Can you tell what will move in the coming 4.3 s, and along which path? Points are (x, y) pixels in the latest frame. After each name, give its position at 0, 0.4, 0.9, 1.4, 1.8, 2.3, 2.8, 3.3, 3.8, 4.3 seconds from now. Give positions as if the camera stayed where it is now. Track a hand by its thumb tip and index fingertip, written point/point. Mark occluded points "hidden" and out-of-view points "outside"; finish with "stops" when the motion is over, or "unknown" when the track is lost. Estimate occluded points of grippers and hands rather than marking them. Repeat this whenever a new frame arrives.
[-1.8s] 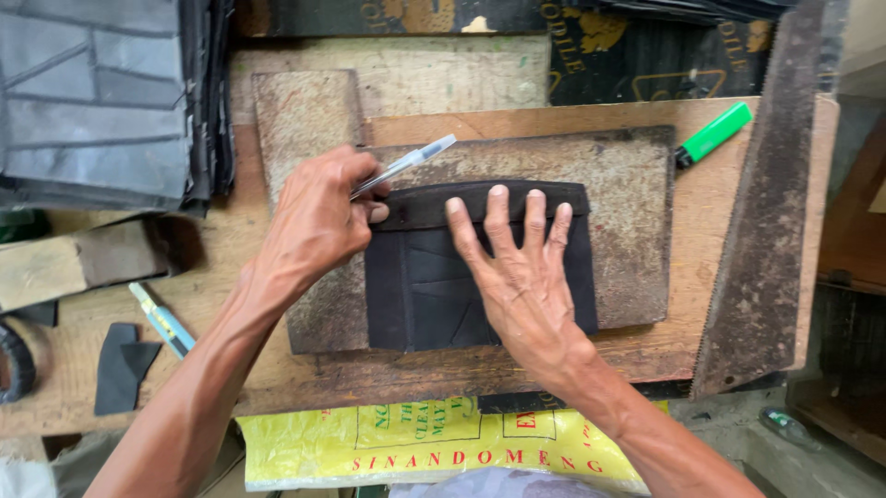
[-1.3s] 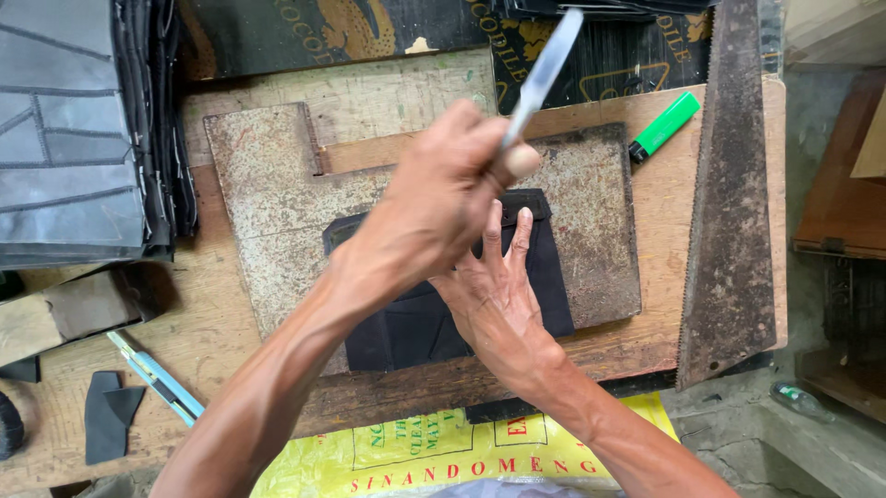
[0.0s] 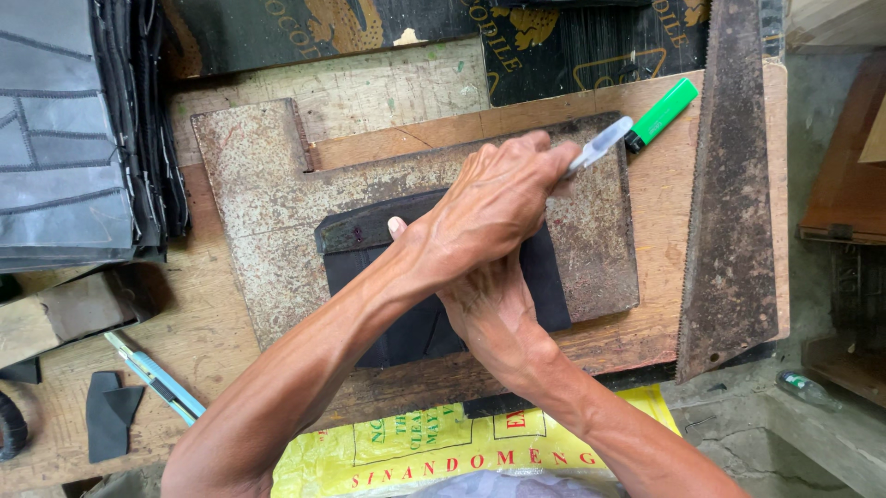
clear ballpoint pen: (579, 162) (571, 155) (483, 176) (380, 202) (281, 235) (280, 235) (380, 200) (529, 183) (562, 155) (544, 169)
left hand: (544, 183)/(560, 170) (548, 173)/(559, 152) (475, 185)/(484, 175) (398, 210)/(389, 203) (318, 237)/(316, 230) (294, 248)/(298, 233) (371, 212)/(359, 206) (486, 187)/(493, 172) (544, 177)/(545, 163) (512, 178)/(529, 175)
right hand: (445, 273)/(409, 230) (447, 273)/(418, 226) (451, 281)/(414, 240) (447, 279)/(392, 238) (447, 274)/(368, 239) (446, 276)/(366, 240) (446, 277)/(370, 241) (434, 282)/(404, 237) (433, 289)/(396, 238) (435, 283)/(407, 237)

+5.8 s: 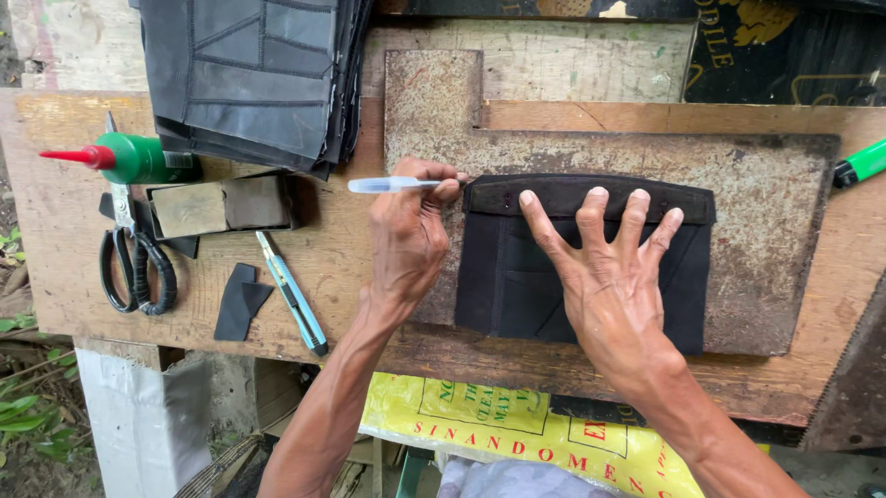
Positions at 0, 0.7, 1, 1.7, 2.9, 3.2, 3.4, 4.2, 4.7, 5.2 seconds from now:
clear ballpoint pen: (411, 184) (444, 195) (449, 190) (449, 175) (472, 171) (486, 199) (504, 182) (696, 175) (718, 201) (401, 187)
curved dark template strip: (588, 198) (585, 200) (587, 199) (587, 200) (591, 201) (589, 202) (586, 203) (556, 195) (563, 193) (677, 151)
left hand: (447, 183)/(452, 178) (456, 207)/(461, 196) (460, 206)/(463, 197) (466, 183)/(469, 176) (498, 193)/(497, 186) (505, 205)/(504, 199) (506, 196)/(516, 189) (674, 203)/(682, 186) (665, 208)/(688, 201) (458, 186)/(464, 186)
right hand: (583, 255)/(526, 199) (582, 258)/(523, 200) (583, 259)/(523, 202) (584, 258)/(524, 201) (585, 258)/(523, 199) (579, 259)/(526, 200) (579, 262)/(525, 201) (553, 256)/(552, 196) (555, 251)/(568, 208) (720, 197)/(751, 188)

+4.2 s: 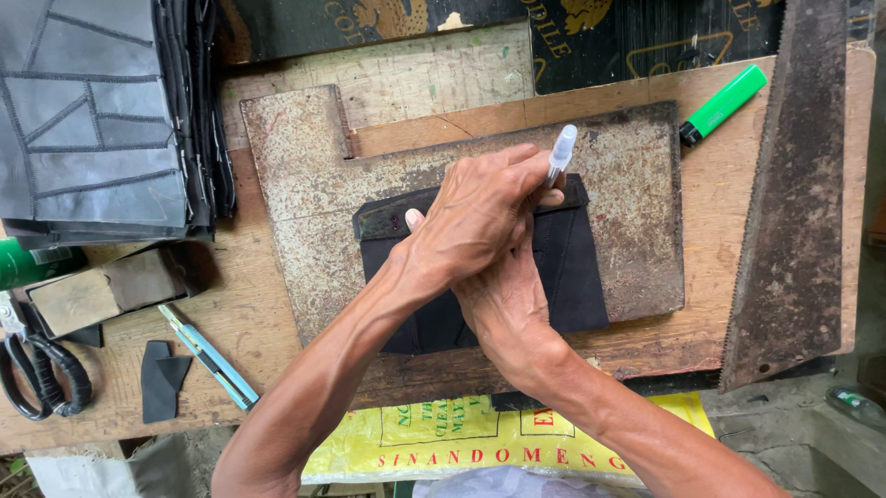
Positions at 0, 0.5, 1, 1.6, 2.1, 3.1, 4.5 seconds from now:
clear ballpoint pen: (555, 166) (581, 185) (272, 243) (304, 236) (352, 252) (510, 195) hidden
curved dark template strip: (450, 206) (455, 203) (537, 145) (571, 129) (563, 140) (574, 135) (622, 123)
left hand: (543, 196)/(546, 179) (539, 201)/(556, 192) (329, 229)/(339, 226) (358, 232)/(364, 230) (382, 237)/(375, 239) (530, 203)/(525, 198) unknown
right hand: (462, 264)/(446, 208) (461, 260)/(463, 216) (585, 180)/(606, 167) (623, 189)/(651, 174) (618, 188)/(647, 177) (619, 182)/(650, 169) (663, 184)/(697, 161)

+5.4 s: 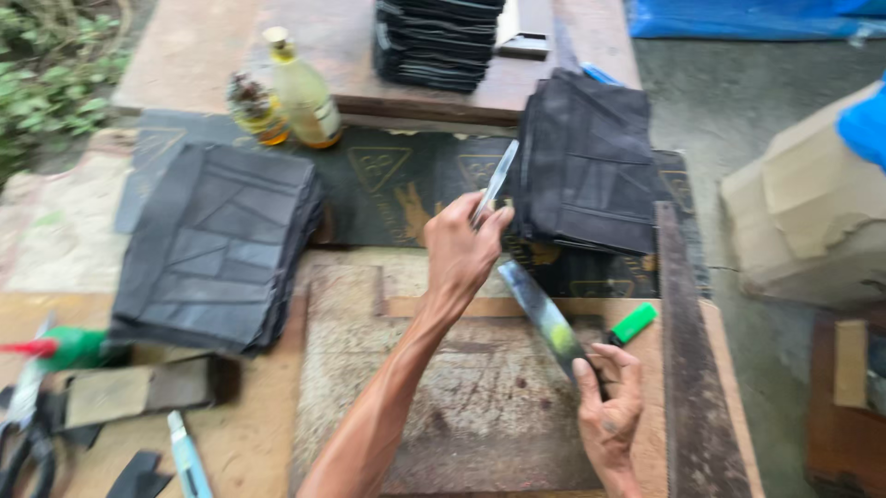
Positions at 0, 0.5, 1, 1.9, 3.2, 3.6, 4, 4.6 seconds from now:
clear ballpoint pen: (491, 190) (121, 308) (132, 310) (264, 317) (437, 322) (397, 325) (385, 323) (435, 333)
curved dark template strip: (551, 328) (512, 357) (512, 357) (615, 303) (476, 345) (436, 333) (440, 340) (471, 361)
black patchwork leather panel: (215, 242) (215, 242) (222, 263) (444, 366) (481, 383) (475, 384) (470, 401) (470, 401)
left hand: (504, 210)/(493, 204) (178, 320)/(86, 316) (190, 322)/(127, 330) (311, 337)/(287, 325) (418, 336)/(430, 338) (387, 350)/(387, 354) (379, 349)/(391, 346) (423, 354)/(425, 347)
right hand: (581, 365)/(598, 350) (551, 382)/(568, 369) (551, 385)/(571, 370) (637, 361)/(646, 356) (514, 343)/(510, 325) (520, 361)/(523, 325) (559, 352)/(554, 334) (558, 360)/(539, 352)

